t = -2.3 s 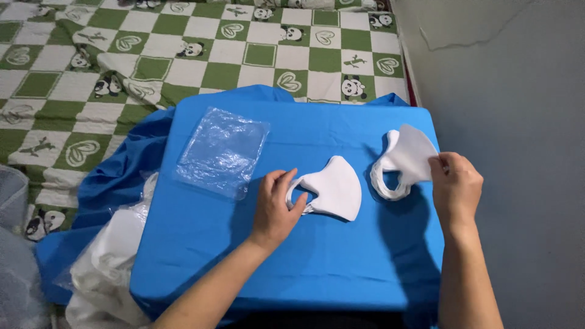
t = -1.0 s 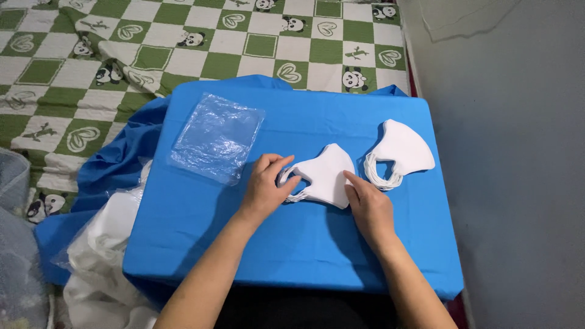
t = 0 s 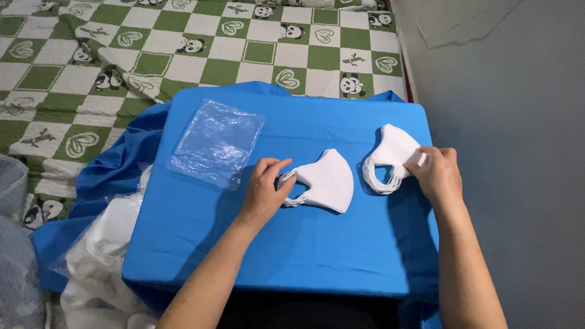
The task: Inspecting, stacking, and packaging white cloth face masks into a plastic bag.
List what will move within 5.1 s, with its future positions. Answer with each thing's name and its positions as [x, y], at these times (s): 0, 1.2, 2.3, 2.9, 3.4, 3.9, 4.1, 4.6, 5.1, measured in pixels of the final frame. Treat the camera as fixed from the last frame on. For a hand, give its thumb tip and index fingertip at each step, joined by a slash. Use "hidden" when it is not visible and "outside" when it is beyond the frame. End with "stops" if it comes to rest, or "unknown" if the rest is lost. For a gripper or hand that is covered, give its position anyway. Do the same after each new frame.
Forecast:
white cloth face mask: [399, 150] [331, 171] [332, 184] stops
right hand: [406, 168]/[421, 153] [356, 184]/[348, 165] [363, 186]/[362, 171] [409, 165]/[422, 153] [409, 165]/[423, 152] [410, 164]/[428, 145] [416, 157]/[429, 146] [428, 160]/[432, 150] [432, 163]/[437, 160]

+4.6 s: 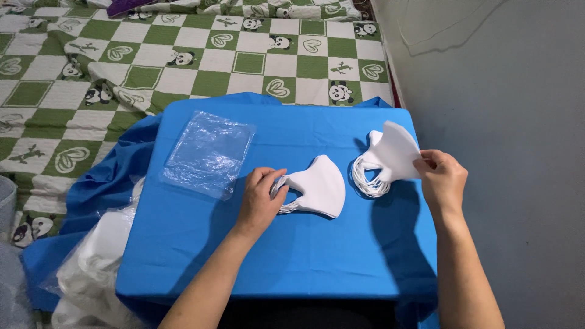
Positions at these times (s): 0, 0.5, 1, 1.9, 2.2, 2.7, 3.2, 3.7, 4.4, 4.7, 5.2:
white cloth face mask: [396, 153] [398, 155] [326, 176] [319, 182] [320, 184] [320, 184] [320, 184] [320, 184] hidden hidden hidden
white cloth face mask: hidden hidden [394, 155] [394, 155] [394, 155] [394, 155] [392, 153] [375, 147] [319, 178] stops
left hand: [286, 188]/[286, 172] [288, 188]/[286, 171] [307, 201]/[288, 153] [282, 182]/[283, 169] [291, 191]/[285, 171] [283, 190]/[283, 170] [286, 187]/[283, 168] [294, 185]/[284, 155] [283, 179]/[284, 160] [284, 183]/[285, 165] [284, 188]/[285, 170]
right hand: [417, 161]/[419, 152] [421, 164]/[426, 161] [358, 192]/[359, 184] [343, 194]/[340, 176] [342, 196]/[338, 177] [358, 190]/[357, 173] [398, 167]/[417, 158] [397, 164]/[398, 162] [344, 191]/[346, 167] [342, 192]/[340, 172] [342, 195]/[338, 177]

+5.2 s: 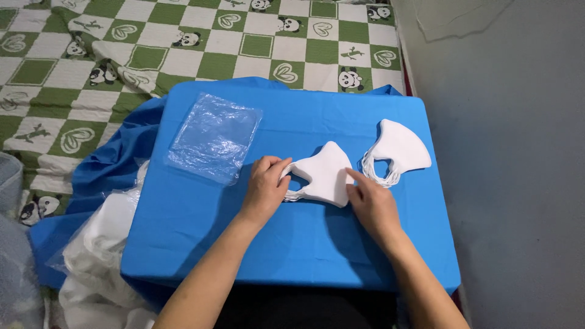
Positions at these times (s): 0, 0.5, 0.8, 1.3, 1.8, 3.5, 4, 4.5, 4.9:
white cloth face mask: [401, 146] [398, 146] [396, 146] [374, 154] [332, 166] [326, 174] stops
left hand: [289, 179]/[291, 161] [295, 176]/[287, 156] [295, 174]/[288, 156] [308, 178]/[303, 154] [284, 165]/[292, 157] [291, 175]/[288, 158] stops
right hand: [349, 188]/[346, 169] [408, 157]/[424, 141] [406, 159]/[419, 152] [386, 166]/[410, 118] [352, 180]/[358, 155] unknown

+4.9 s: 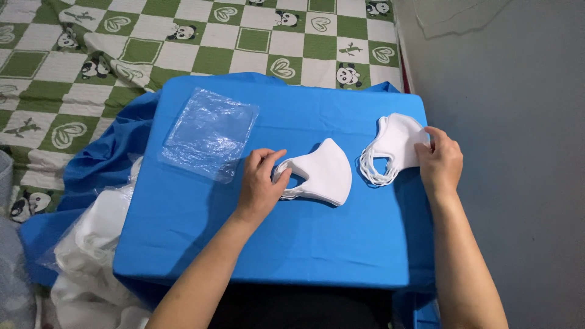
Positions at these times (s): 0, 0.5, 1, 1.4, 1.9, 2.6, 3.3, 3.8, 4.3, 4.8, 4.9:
white cloth face mask: [400, 140] [401, 142] [337, 160] [326, 170] [326, 171] [326, 171] [326, 171] hidden hidden hidden hidden
white cloth face mask: hidden hidden [404, 144] [404, 144] [404, 144] [398, 143] [391, 145] [334, 165] [324, 171] stops
left hand: [289, 170]/[286, 152] [293, 172]/[287, 153] [300, 179]/[297, 148] [288, 168]/[289, 151] [291, 175]/[291, 154] [290, 171]/[286, 152] [300, 172]/[292, 146] [291, 171]/[286, 140] [288, 173]/[289, 153] [290, 175]/[284, 154] [289, 173]/[284, 155]
right hand: [417, 146]/[427, 133] [426, 144]/[431, 142] [366, 169]/[370, 153] [349, 178]/[346, 155] [352, 176]/[350, 158] [408, 152]/[426, 143] [419, 151]/[424, 140] [358, 177]/[365, 149] [345, 183]/[338, 165] [394, 160]/[396, 145] [405, 160]/[415, 141]

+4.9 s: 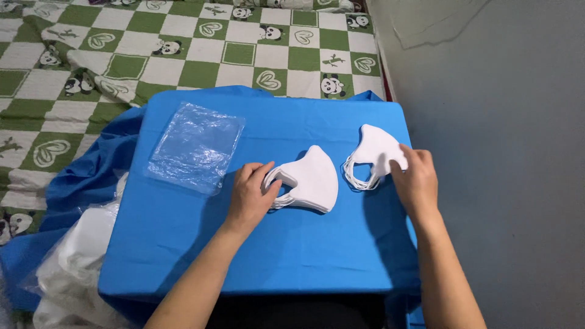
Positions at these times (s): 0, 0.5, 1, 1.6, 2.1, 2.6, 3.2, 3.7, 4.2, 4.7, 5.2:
white cloth face mask: [379, 149] [380, 150] [378, 150] [389, 146] [391, 148] [389, 155] [329, 171] [312, 173] stops
left hand: [279, 182]/[273, 163] [279, 182]/[275, 165] [278, 181]/[275, 165] [279, 182]/[274, 165] [280, 182]/[275, 164] [284, 182]/[278, 163] [300, 197]/[285, 154] [275, 173]/[276, 158] [279, 182]/[277, 161] stops
right hand: [391, 163]/[400, 145] [397, 160]/[410, 140] [393, 157]/[403, 144] [411, 151]/[416, 142] [417, 149]/[418, 146] [413, 159]/[414, 148] [369, 185]/[370, 172] [341, 184]/[337, 164] [335, 188]/[327, 172] [388, 167]/[395, 149] [396, 169]/[422, 153]

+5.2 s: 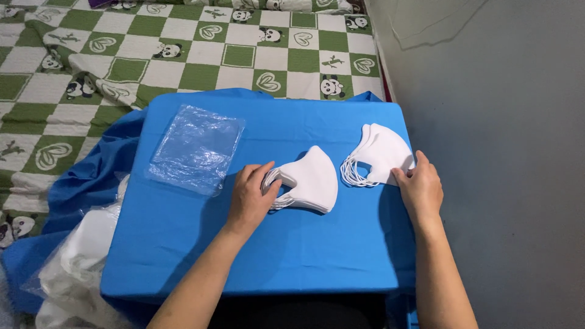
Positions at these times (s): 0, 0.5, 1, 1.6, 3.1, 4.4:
white cloth face mask: [388, 156] [390, 157] [333, 169] [314, 174] stops
white cloth face mask: hidden hidden [388, 147] [388, 147] [384, 146] [375, 149]
left hand: [281, 182]/[274, 163] [283, 181]/[276, 162] [297, 195]/[287, 155] [271, 179]/[276, 163] [278, 180]/[273, 161] [289, 186]/[276, 155]
right hand: [394, 170]/[420, 154] [407, 169]/[410, 162] [362, 182]/[363, 167] [337, 189]/[341, 161] [395, 159]/[409, 144] [400, 157]/[402, 151]

